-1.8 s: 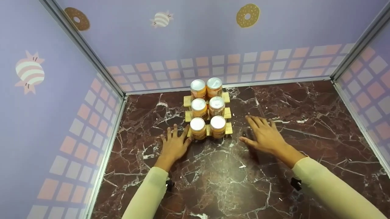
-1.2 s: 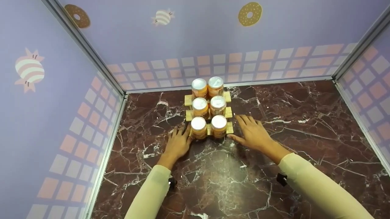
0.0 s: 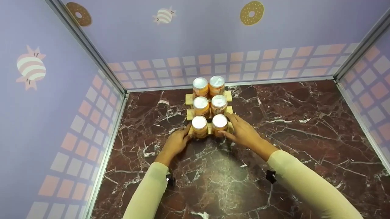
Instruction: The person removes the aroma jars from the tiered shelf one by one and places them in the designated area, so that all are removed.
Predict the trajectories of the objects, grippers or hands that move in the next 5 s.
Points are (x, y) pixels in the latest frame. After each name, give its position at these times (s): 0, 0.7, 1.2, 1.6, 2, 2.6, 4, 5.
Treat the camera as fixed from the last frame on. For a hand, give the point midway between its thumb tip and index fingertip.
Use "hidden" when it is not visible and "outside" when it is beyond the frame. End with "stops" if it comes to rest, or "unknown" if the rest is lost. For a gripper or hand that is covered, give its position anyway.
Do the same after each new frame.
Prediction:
orange can with silver top: (220, 124) (219, 124) (219, 124) (220, 124) (224, 123) (234, 120) (251, 116) (252, 116)
right hand: (219, 121) (218, 120) (218, 121) (218, 121) (221, 120) (232, 117) (250, 113) (250, 113)

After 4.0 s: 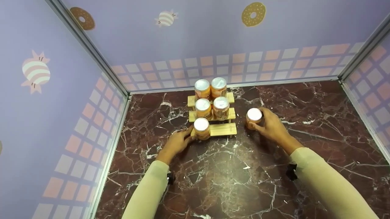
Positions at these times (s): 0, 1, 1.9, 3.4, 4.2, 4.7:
right hand: (252, 114) (253, 114) (254, 114) (253, 113) (245, 108) (233, 113)

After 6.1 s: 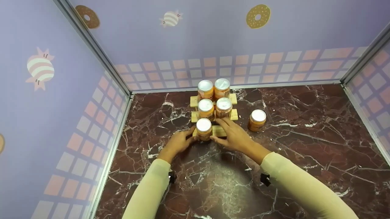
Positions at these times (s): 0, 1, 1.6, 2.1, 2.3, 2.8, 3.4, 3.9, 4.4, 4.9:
orange can with silver top: (204, 128) (204, 127) (204, 128) (204, 128) (206, 128) (211, 128) (220, 128) (229, 128) (235, 126) (241, 126)
right hand: (211, 126) (203, 125) (202, 125) (202, 125) (203, 126) (208, 125) (217, 125) (226, 125) (233, 124) (238, 125)

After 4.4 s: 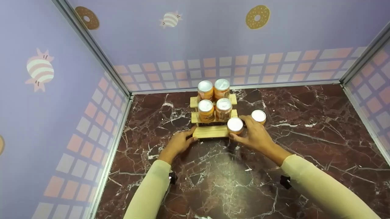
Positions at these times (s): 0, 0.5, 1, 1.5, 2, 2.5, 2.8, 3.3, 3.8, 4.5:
orange can with silver top: (235, 127) (241, 127) (247, 128) (253, 130) (259, 132) (266, 131) (271, 129) (276, 125) (275, 120) (273, 119)
right hand: (233, 125) (238, 125) (245, 126) (251, 128) (257, 129) (264, 129) (269, 127) (274, 121) (274, 117) (272, 115)

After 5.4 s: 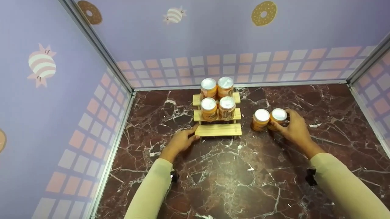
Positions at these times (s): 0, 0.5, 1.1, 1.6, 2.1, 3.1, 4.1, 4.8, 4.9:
right hand: (276, 115) (277, 115) (277, 114) (277, 111) (271, 106) (245, 105) (227, 106) (224, 104) (224, 103)

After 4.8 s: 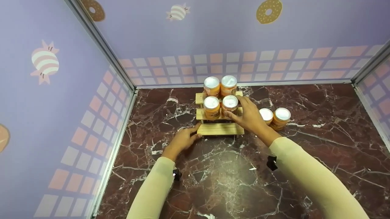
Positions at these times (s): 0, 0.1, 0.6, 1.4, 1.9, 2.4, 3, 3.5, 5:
orange can with silver top: (230, 105) (230, 105) (230, 105) (232, 104) (236, 106) (241, 109) (247, 114) (249, 118) (259, 131)
right hand: (227, 103) (227, 102) (227, 102) (230, 102) (234, 103) (240, 106) (246, 112) (249, 116) (258, 128)

